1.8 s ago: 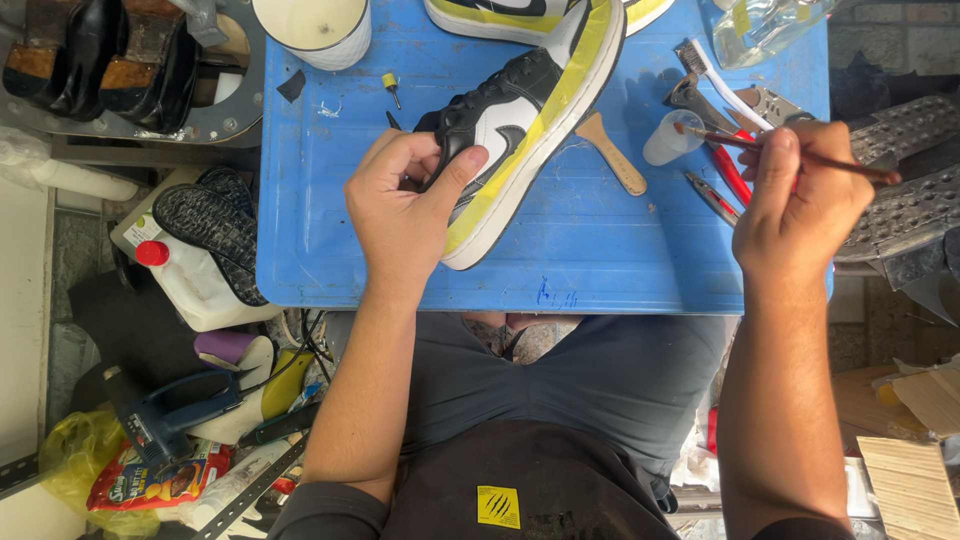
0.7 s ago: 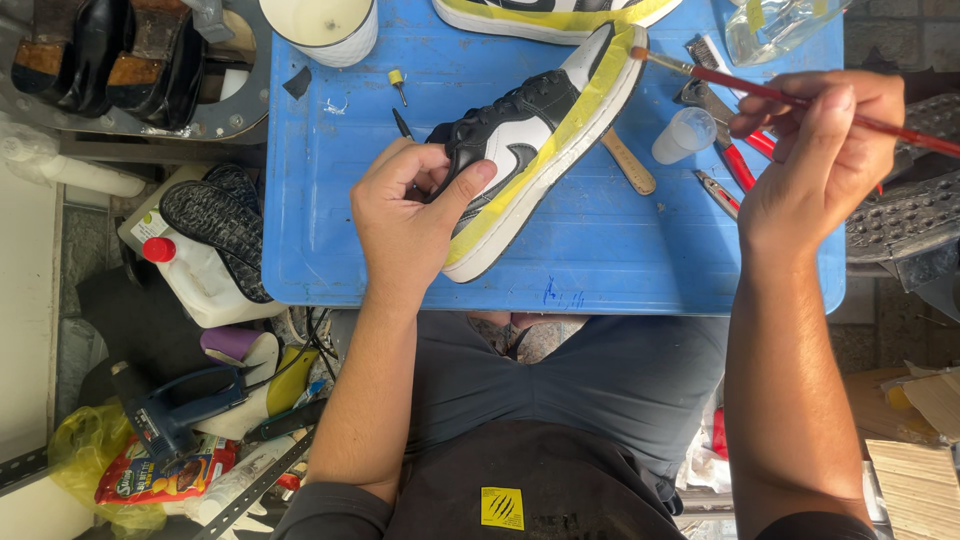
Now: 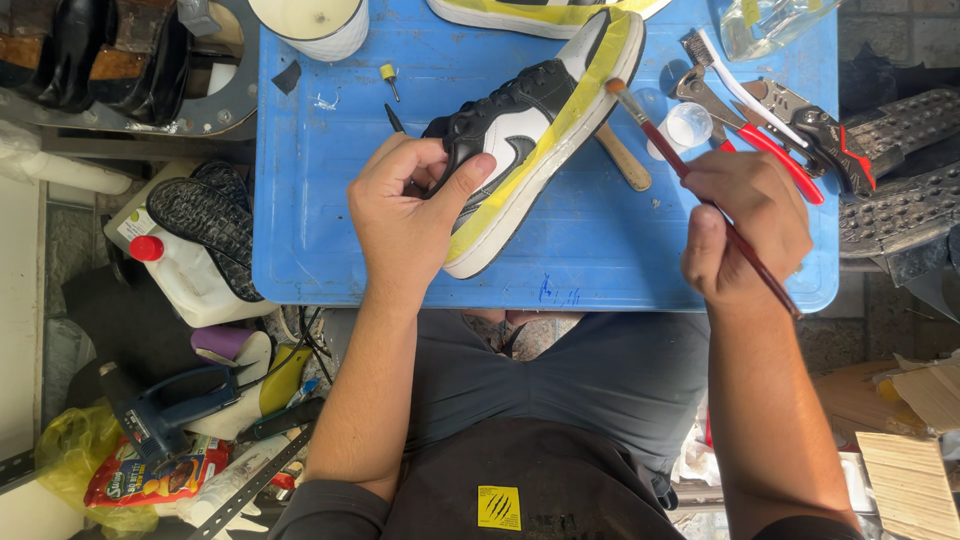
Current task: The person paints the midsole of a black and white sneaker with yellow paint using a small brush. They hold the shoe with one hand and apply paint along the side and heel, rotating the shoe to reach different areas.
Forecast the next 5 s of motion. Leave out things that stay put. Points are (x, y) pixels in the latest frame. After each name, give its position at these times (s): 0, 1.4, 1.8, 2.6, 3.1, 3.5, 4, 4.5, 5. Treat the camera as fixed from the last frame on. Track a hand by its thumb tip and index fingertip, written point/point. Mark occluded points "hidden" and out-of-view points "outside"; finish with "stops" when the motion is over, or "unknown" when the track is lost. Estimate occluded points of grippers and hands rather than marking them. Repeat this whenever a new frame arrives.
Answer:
black and white sneaker with yellow tape: (533, 138) (538, 118) (538, 117) (526, 122) (549, 113) stops
thin red-handled paintbrush: (705, 199) (710, 206) (650, 272) (804, 141) (823, 146) (721, 220) (669, 308) (682, 294) (740, 291)
left hand: (486, 161)/(458, 165) (494, 146)/(468, 148) (493, 143)/(469, 145) (480, 152)/(462, 153) (507, 146)/(491, 145) (517, 144)/(502, 142) stops
right hand: (691, 188)/(693, 176) (734, 209)/(716, 203) (641, 273)/(641, 257) (806, 129)/(787, 148) (903, 145)/(852, 163) (748, 228)/(728, 215) (673, 304)/(670, 282) (689, 294)/(677, 274) (767, 291)/(749, 267)

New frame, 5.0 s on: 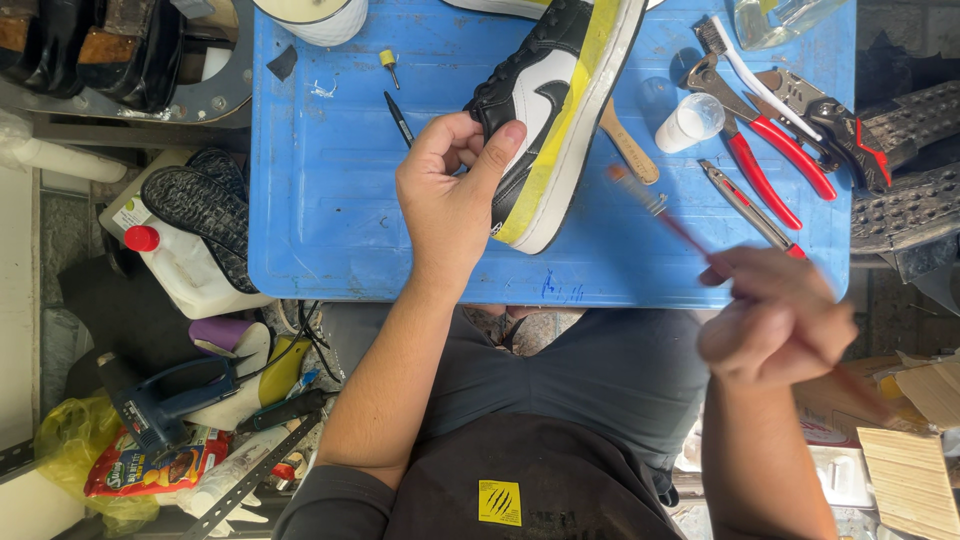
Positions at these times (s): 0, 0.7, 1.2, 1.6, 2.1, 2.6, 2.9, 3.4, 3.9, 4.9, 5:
black and white sneaker with yellow tape: (561, 99) (563, 105) (579, 101) (577, 103) (573, 99) (495, 135) (450, 149) (451, 133) (446, 128) (426, 128) (424, 129)
thin red-handled paintbrush: (750, 293) (825, 154) (725, 317) (711, 332) (706, 340) (845, 180) (793, 143) (784, 186) (741, 236) (754, 257) (755, 253)
left hand: (516, 130)/(500, 127) (520, 135)/(500, 137) (545, 133)/(520, 134) (544, 134)/(520, 134) (541, 131)/(517, 133) (461, 194)/(450, 192) (452, 219)/(427, 204) (500, 218)/(436, 193) (538, 227)/(472, 238) (531, 219)/(477, 241) (529, 216)/(476, 241)
right hand: (779, 293)/(760, 267) (876, 160)/(834, 161) (747, 318)/(728, 293) (708, 346)/(699, 313) (724, 354)/(705, 324) (855, 172)/(830, 172) (783, 124)/(775, 151) (871, 197)/(821, 196) (756, 227)/(727, 209) (775, 252)/(741, 232) (778, 256)/(748, 234)

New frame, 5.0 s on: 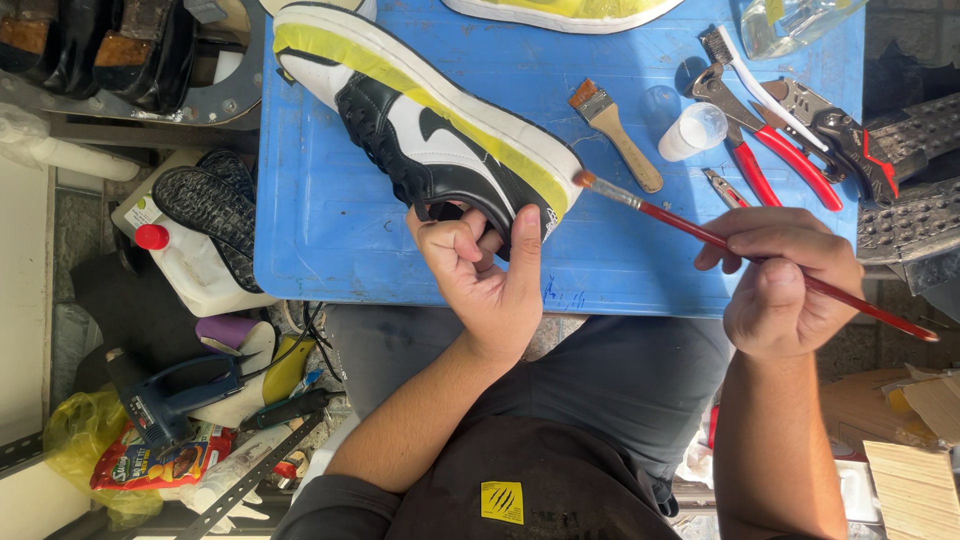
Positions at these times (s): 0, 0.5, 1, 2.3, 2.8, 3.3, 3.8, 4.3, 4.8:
black and white sneaker with yellow tape: (429, 132) (410, 136) (422, 134) (404, 134) (405, 131) (405, 134) (409, 138) (421, 143) (425, 140)
thin red-handled paintbrush: (758, 258) (778, 192) (782, 194) (842, 172) (841, 174) (859, 165) (837, 146) (758, 221) (730, 216)
left hand: (532, 219)/(479, 242) (536, 228)/(482, 255) (544, 234)/(485, 256) (547, 238)/(492, 261) (551, 238)/(491, 263) (553, 235)/(497, 255) (556, 234)/(505, 262) (564, 226)/(512, 255) (568, 223)/(513, 253)
right hand: (781, 261)/(751, 238) (879, 208)/(812, 221) (884, 208)/(817, 222) (887, 174)/(860, 184) (842, 175)/(850, 175) (851, 148)/(840, 164) (806, 135)/(799, 147) (781, 225)/(765, 219) (748, 223)/(740, 217)

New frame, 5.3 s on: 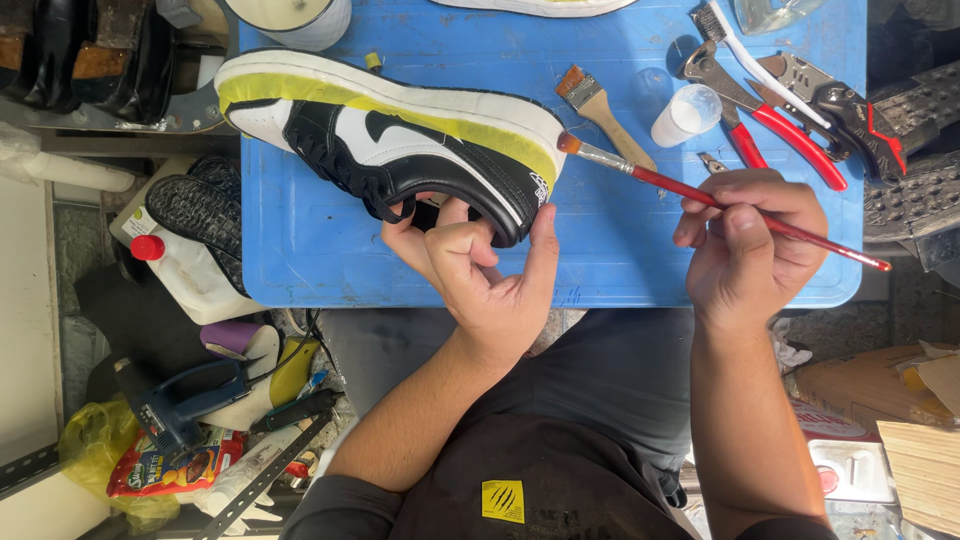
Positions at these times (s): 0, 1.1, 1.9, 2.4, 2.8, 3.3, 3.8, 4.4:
black and white sneaker with yellow tape: (396, 135) (360, 217) (372, 160) (384, 159) (391, 154) (399, 139) (404, 132) (384, 120)
thin red-handled paintbrush: (725, 204) (824, 145) (818, 119) (819, 133) (812, 167) (676, 211) (702, 224) (788, 134)
left hand: (550, 212)/(494, 244) (509, 265)/(465, 289) (525, 194)/(496, 147) (547, 193)/(493, 151) (527, 189)/(486, 166) (534, 157)/(489, 132) (528, 161)/(485, 141) (501, 221)/(470, 187)
right hand: (740, 206)/(724, 204) (890, 159)/(862, 166) (794, 100)/(793, 122) (872, 133)/(849, 146) (868, 180)/(838, 186) (691, 214)/(680, 212) (728, 216)/(715, 217) (773, 114)/(765, 139)

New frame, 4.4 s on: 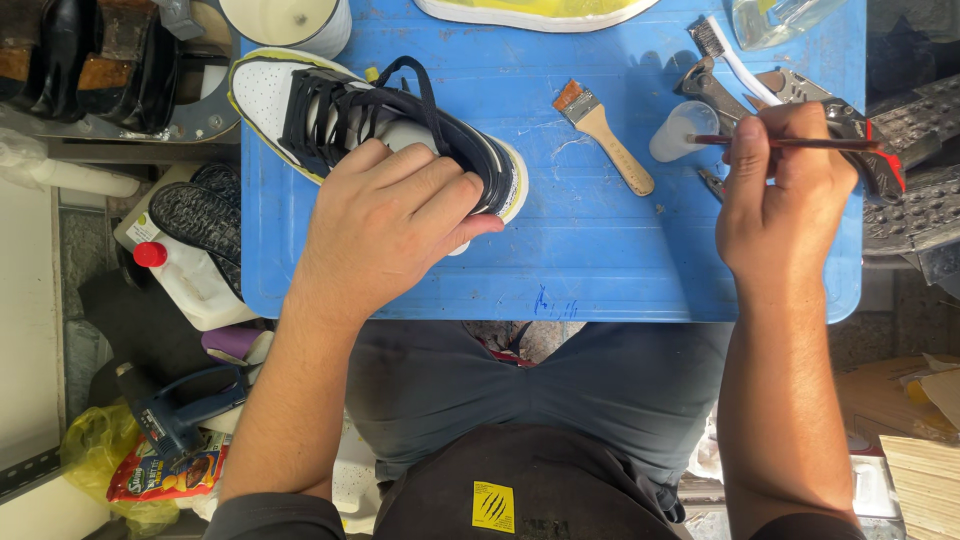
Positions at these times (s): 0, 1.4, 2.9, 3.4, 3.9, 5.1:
black and white sneaker with yellow tape: (378, 132) (383, 159) (403, 169) (406, 163) (415, 149) (413, 149)
thin red-handled paintbrush: (783, 143) (658, 279) (814, 146) (798, 186) (695, 218) (627, 266)
left hand: (496, 230)/(464, 197) (519, 178)/(464, 161) (515, 209)/(489, 166) (475, 231)/(466, 160) (476, 181)/(439, 129) (467, 166)/(434, 101)
right hand: (767, 123)/(760, 147) (678, 283)/(668, 263) (784, 129)/(769, 152) (874, 201)/(840, 203) (723, 225)/(703, 218) (642, 266)/(643, 249)

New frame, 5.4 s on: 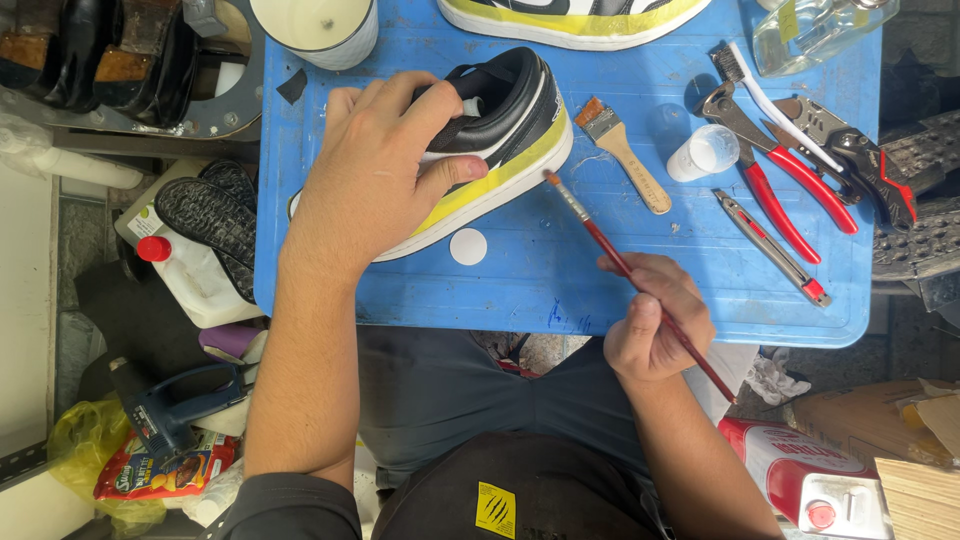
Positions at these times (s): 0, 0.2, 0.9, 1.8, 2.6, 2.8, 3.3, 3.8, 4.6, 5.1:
black and white sneaker with yellow tape: (438, 154) (441, 155) (458, 151) (461, 154) (457, 165) (453, 170) (466, 153) (475, 148) stops
thin red-handled paintbrush: (641, 287) (677, 285) (834, 179) (642, 263) (839, 197) (837, 192) (756, 254) (652, 281) (747, 287) (821, 184)
left hand: (490, 174)/(461, 107) (497, 173)/(466, 107) (519, 168)/(496, 106) (514, 154)/(491, 97) (532, 191)/(497, 136) (521, 207)/(481, 150) (510, 161)/(462, 113) (504, 140)/(446, 112) (503, 137)/(449, 108) (507, 143)/(459, 107)
right hand: (648, 288)/(653, 270) (696, 282)/(694, 264) (867, 168)/(844, 175) (636, 272)/(643, 256) (822, 178)/(800, 193) (820, 177)/(799, 190) (773, 265)/(769, 241) (651, 287)/(658, 262) (741, 274)/(746, 261) (800, 162)/(781, 182)

